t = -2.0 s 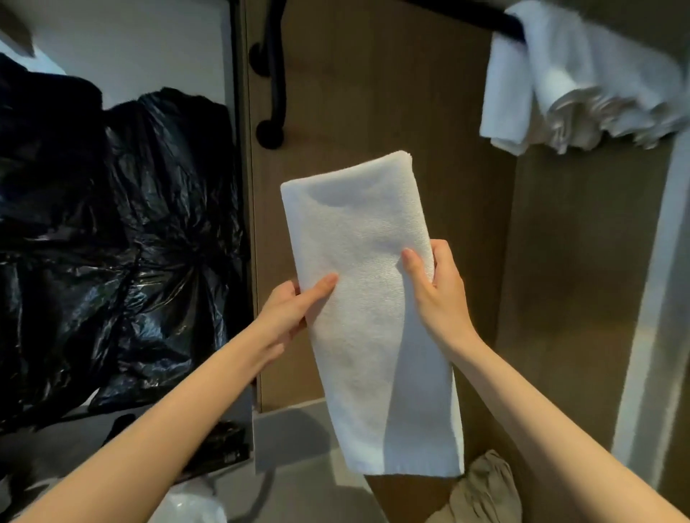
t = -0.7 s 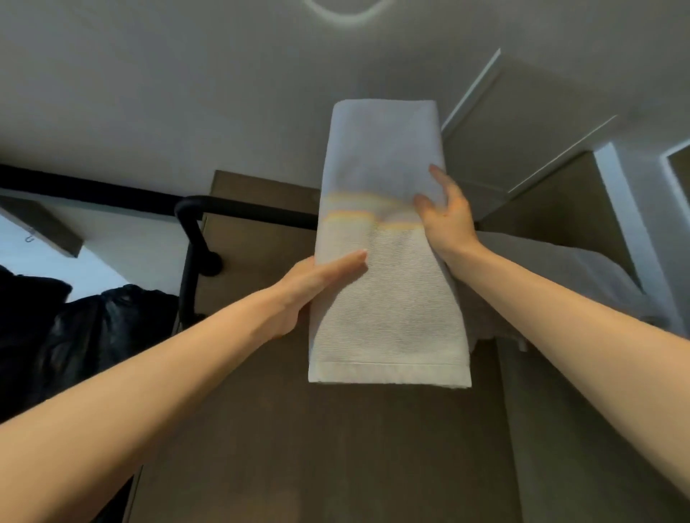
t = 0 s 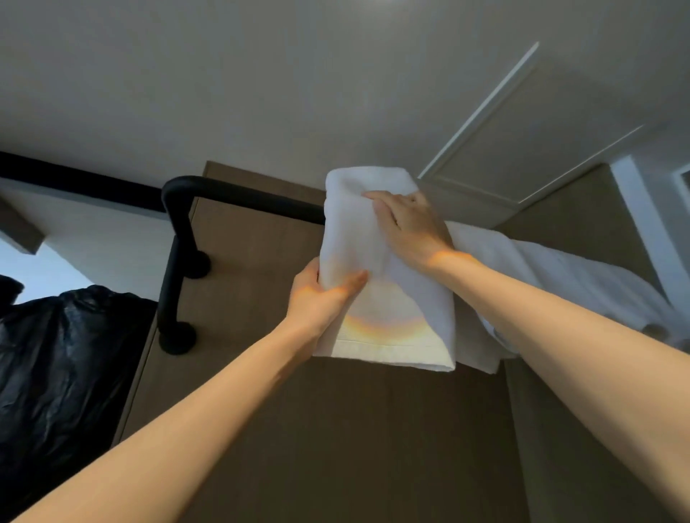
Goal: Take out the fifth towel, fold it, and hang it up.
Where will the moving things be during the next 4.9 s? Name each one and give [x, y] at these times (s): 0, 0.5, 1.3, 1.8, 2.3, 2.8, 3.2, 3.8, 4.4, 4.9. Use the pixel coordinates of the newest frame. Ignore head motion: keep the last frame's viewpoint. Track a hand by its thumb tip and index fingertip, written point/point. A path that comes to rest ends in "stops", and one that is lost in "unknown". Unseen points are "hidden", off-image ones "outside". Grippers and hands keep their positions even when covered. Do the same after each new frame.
white towel: [379, 264] [375, 250] [375, 253] [366, 260] [376, 260] [380, 259] [382, 256] [385, 262] [385, 260] [392, 262]
left hand: [367, 270]/[349, 258] [376, 245]/[356, 238] [363, 274]/[313, 222] [356, 302]/[311, 261] [352, 331]/[342, 282] [343, 264]/[350, 273] [360, 243]/[348, 251] [370, 304]/[350, 283] [369, 300]/[355, 287] [375, 298]/[354, 290]
right hand: [381, 201]/[366, 194] [399, 263]/[395, 242] [448, 224]/[434, 188] [435, 271]/[409, 226] [364, 352]/[374, 271] [382, 314]/[387, 266] [392, 327]/[378, 270] [382, 354]/[387, 297] [414, 308]/[400, 280] [424, 339]/[406, 286]

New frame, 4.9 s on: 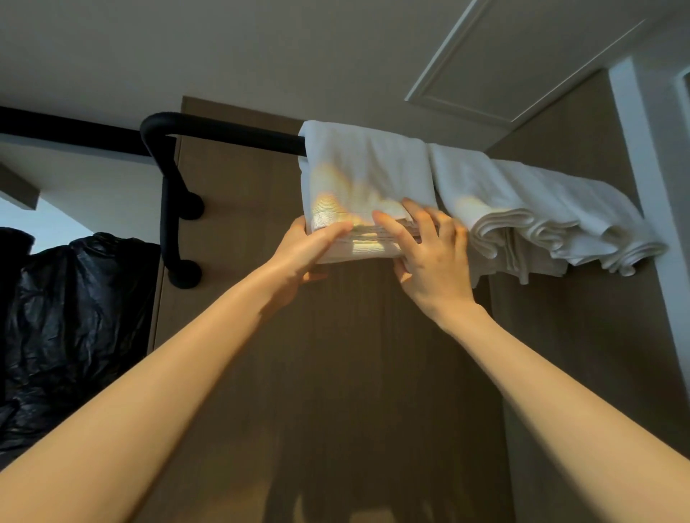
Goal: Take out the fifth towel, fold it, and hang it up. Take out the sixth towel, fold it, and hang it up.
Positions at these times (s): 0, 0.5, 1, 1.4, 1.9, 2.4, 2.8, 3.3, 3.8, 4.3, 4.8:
white towel: [369, 187] [379, 181] [387, 177] [387, 177] hidden hidden hidden hidden hidden hidden hidden
left hand: [352, 221]/[336, 217] [357, 194]/[320, 169] [371, 285]/[353, 219] outside/[364, 406] outside outside outside unknown
right hand: [403, 257]/[383, 209] [414, 238]/[405, 184] [475, 311]/[462, 237] outside/[527, 458] outside outside outside unknown

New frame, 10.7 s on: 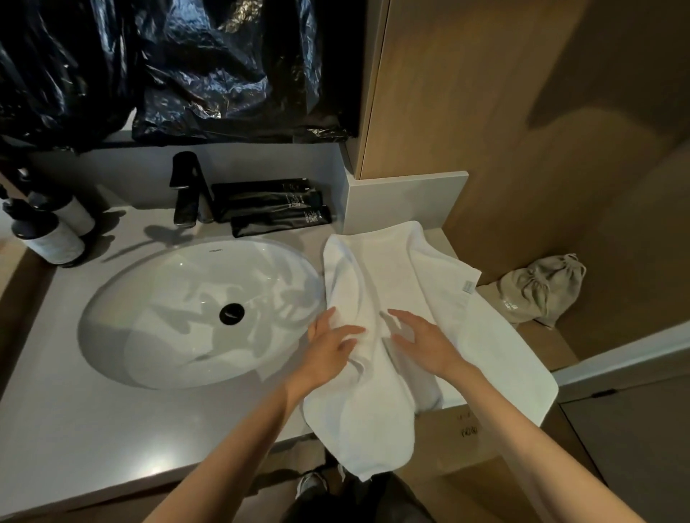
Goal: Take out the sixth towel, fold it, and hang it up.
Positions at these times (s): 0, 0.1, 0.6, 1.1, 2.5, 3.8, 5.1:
white towel: [394, 334] [391, 337] [394, 338] [410, 332] [437, 340] [471, 343] outside
left hand: [354, 336]/[363, 325] [349, 343]/[343, 313] [365, 338]/[348, 327] [398, 315]/[393, 320] [421, 276]/[419, 270] [446, 279]/[457, 249] [355, 432]/[326, 423]
right hand: [392, 333]/[391, 308] [388, 347]/[380, 321] [406, 335]/[399, 320] [470, 294]/[482, 277] [432, 267]/[427, 263] [485, 267]/[475, 262] outside/[678, 400]

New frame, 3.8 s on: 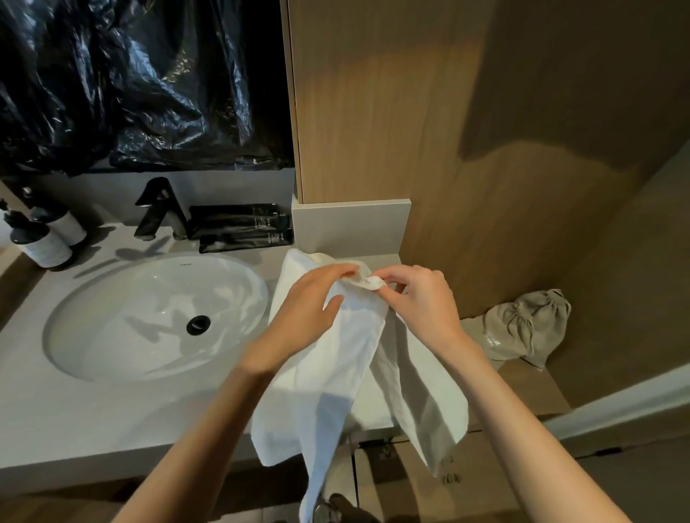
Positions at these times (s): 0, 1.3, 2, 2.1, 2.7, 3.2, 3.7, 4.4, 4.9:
white towel: [358, 356] outside [335, 357] [339, 352] [334, 330] [343, 337] stops
left hand: [342, 293]/[354, 266] [161, 408]/[159, 405] [236, 254]/[246, 257] [245, 253]/[254, 256] [281, 272]/[290, 257] [300, 285]/[290, 264] [309, 325]/[307, 302] [311, 320]/[305, 299] [314, 369]/[311, 342]
right hand: [373, 283]/[367, 278] [532, 441]/[513, 421] [424, 253]/[427, 251] [418, 250]/[421, 249] [367, 266]/[368, 249] [369, 278]/[370, 260] [333, 317]/[331, 300] [405, 326]/[404, 305] [346, 377]/[340, 347]

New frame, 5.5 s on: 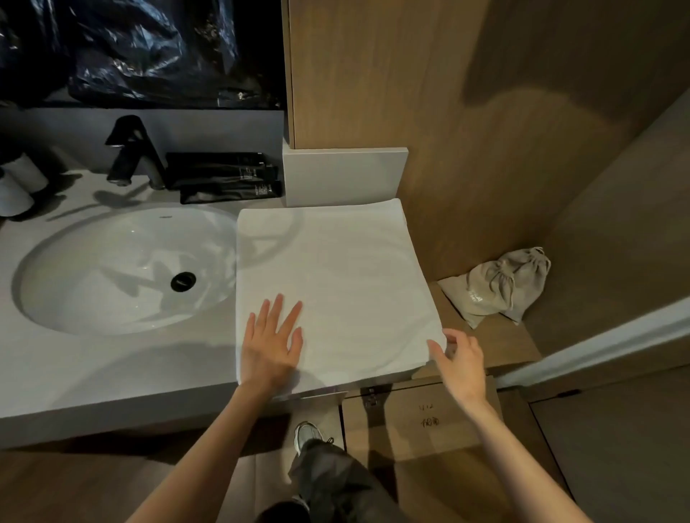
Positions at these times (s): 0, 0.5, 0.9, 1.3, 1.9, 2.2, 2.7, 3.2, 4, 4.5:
white towel: [332, 293] [335, 292] [337, 295] [334, 293] [336, 293] [336, 309] [338, 301] [317, 304] [326, 305] [326, 304]
left hand: [295, 330]/[295, 301] [297, 329]/[296, 301] [307, 336]/[302, 305] [306, 360]/[300, 320] [282, 391]/[286, 332] [286, 367]/[280, 340] [306, 295]/[315, 278] [302, 331]/[305, 316] [285, 296]/[280, 273] [239, 287]/[214, 250]
right hand: [430, 339]/[444, 329] [448, 350]/[445, 355] [406, 332]/[402, 311] [334, 350]/[333, 314] [403, 365]/[400, 319] [389, 343]/[393, 324] [339, 348]/[346, 322] [349, 304]/[355, 295] [326, 287]/[323, 264] [387, 258]/[386, 242]

